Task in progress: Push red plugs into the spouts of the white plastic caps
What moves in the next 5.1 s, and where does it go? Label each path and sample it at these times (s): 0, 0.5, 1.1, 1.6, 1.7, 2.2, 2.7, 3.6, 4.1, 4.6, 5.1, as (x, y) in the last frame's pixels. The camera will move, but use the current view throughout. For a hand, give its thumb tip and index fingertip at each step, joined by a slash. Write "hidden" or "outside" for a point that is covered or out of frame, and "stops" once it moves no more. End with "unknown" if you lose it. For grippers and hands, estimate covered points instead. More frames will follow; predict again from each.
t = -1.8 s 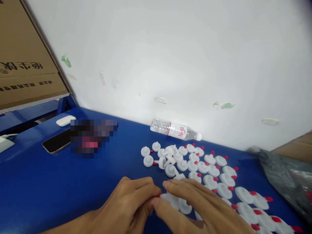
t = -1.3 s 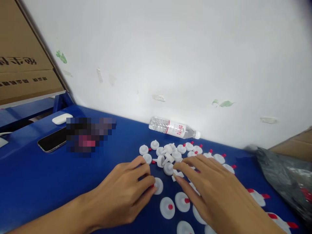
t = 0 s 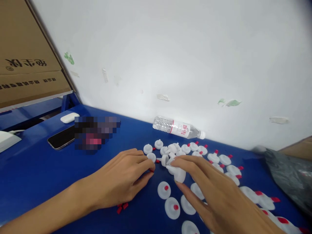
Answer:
white plastic spout cap: (178, 173) (173, 182) (174, 181) (173, 180) (172, 187) (168, 185) (153, 179) stops
white plastic spout cap: hidden hidden hidden hidden hidden hidden (197, 176) (186, 181) (186, 171) (185, 175) (180, 182)
small red plug: (152, 170) hidden hidden (160, 177) (159, 182) (159, 180) (153, 177) stops
small red plug: hidden hidden hidden hidden hidden hidden hidden (129, 174) (140, 175) (143, 173) (159, 174)
left hand: (151, 174)/(154, 175) (157, 173)/(165, 174) (158, 173)/(166, 172) (159, 179)/(166, 175) (158, 182)/(163, 183) (157, 185)/(166, 184) (156, 180)/(157, 177) (125, 176)/(129, 177) (137, 176)/(138, 181) (140, 174)/(144, 179) (157, 177)/(170, 171)
right hand: (186, 179)/(170, 163) (183, 185)/(167, 173) (184, 185)/(169, 173) (185, 190)/(172, 188) (186, 193)/(175, 197) (181, 190)/(171, 199) (193, 162)/(187, 161) (186, 182)/(185, 180) (193, 177)/(184, 163) (185, 182)/(180, 166) (180, 192)/(175, 173)

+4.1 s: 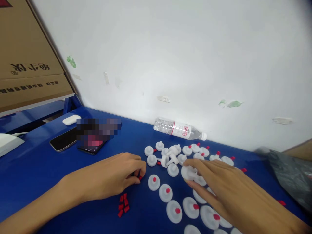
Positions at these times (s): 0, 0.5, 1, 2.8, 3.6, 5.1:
white plastic spout cap: (188, 173) (187, 178) (181, 184) (190, 180) hidden hidden
white plastic spout cap: (173, 170) (173, 170) (173, 170) (173, 170) (173, 173) (176, 188)
small red plug: (141, 177) (145, 175) (160, 177) (183, 182) hidden hidden
small red plug: hidden hidden hidden (141, 179) hidden (164, 182)
left hand: (138, 178)/(139, 183) (142, 176)/(145, 181) (158, 180)/(171, 173) (142, 181)/(147, 178) (135, 169)/(147, 174) (163, 181)/(170, 168)
right hand: (195, 179)/(186, 165) (187, 185)/(182, 168) (181, 195)/(176, 176) (187, 178)/(186, 182) (191, 181)/(172, 173) (182, 194)/(171, 185)

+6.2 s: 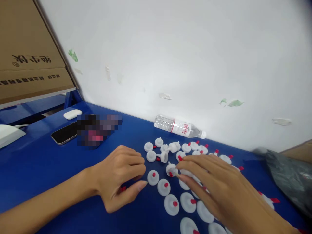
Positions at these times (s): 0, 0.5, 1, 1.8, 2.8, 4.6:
white plastic spout cap: (172, 170) (172, 170) (171, 169) (171, 173) (171, 168) (188, 164)
left hand: (142, 181)/(133, 188) (147, 197)/(137, 201) (157, 176)/(140, 182) (156, 176)/(141, 183) (144, 157)/(132, 166) unknown
right hand: (188, 176)/(179, 172) (191, 170)/(186, 174) (183, 174)/(169, 167) (182, 172)/(170, 169) (195, 171)/(174, 171) (190, 169)/(183, 155)

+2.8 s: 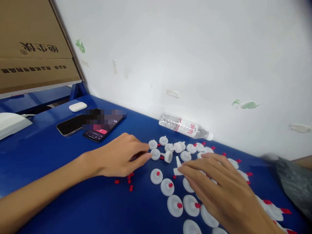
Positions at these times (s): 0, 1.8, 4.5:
white plastic spout cap: (178, 169) (196, 166) (188, 171)
right hand: (202, 173)/(181, 172) (199, 171)/(193, 156) (203, 165)/(190, 159)

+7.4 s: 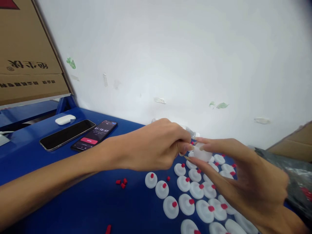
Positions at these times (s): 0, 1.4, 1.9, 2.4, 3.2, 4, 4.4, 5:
white plastic spout cap: (201, 153) (135, 148) (135, 148) hidden hidden hidden hidden hidden
white plastic spout cap: hidden (146, 150) (146, 150) (150, 148) (156, 146) (179, 145) (195, 145) (194, 154)
small red plug: (192, 144) (135, 143) (135, 143) hidden hidden hidden hidden hidden
small red plug: hidden hidden hidden hidden (151, 149) (173, 137) (179, 137) (171, 144)
left hand: (181, 145)/(178, 158) (133, 225)/outside (127, 224)/outside unknown
right hand: (198, 156)/(201, 145) (185, 158)/(183, 156) (182, 164)/(177, 167) (179, 167)/(174, 171) (181, 167)/(177, 172) (179, 163)/(181, 140) (197, 152)/(196, 138) (194, 159)/(196, 148)

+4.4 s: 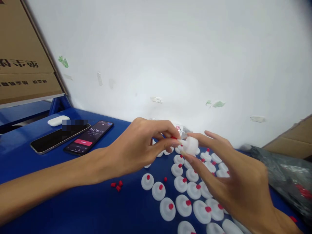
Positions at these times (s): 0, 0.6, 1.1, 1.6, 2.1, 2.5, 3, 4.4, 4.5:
white plastic spout cap: (191, 146) (189, 155) (164, 154) (164, 166) stops
white plastic spout cap: hidden hidden hidden hidden (154, 146) (176, 156) (180, 152) (175, 160) (176, 161)
small red plug: (174, 138) (166, 145) (162, 149) (165, 161) stops
left hand: (179, 143)/(182, 144) (179, 149)/(169, 168) (160, 148)/(161, 154) (152, 158)/(150, 154) (167, 151)/(164, 149) (182, 161)/(177, 153) (148, 161)/(146, 162) (162, 156)/(155, 164) (163, 158)/(156, 165)
right hand: (192, 153)/(191, 138) (190, 160)/(191, 149) (186, 152)/(182, 148) (184, 153)/(184, 161) (180, 161)/(176, 155) (177, 164)/(177, 155) (183, 157)/(179, 143) (177, 164)/(171, 151) (177, 165)/(171, 152)

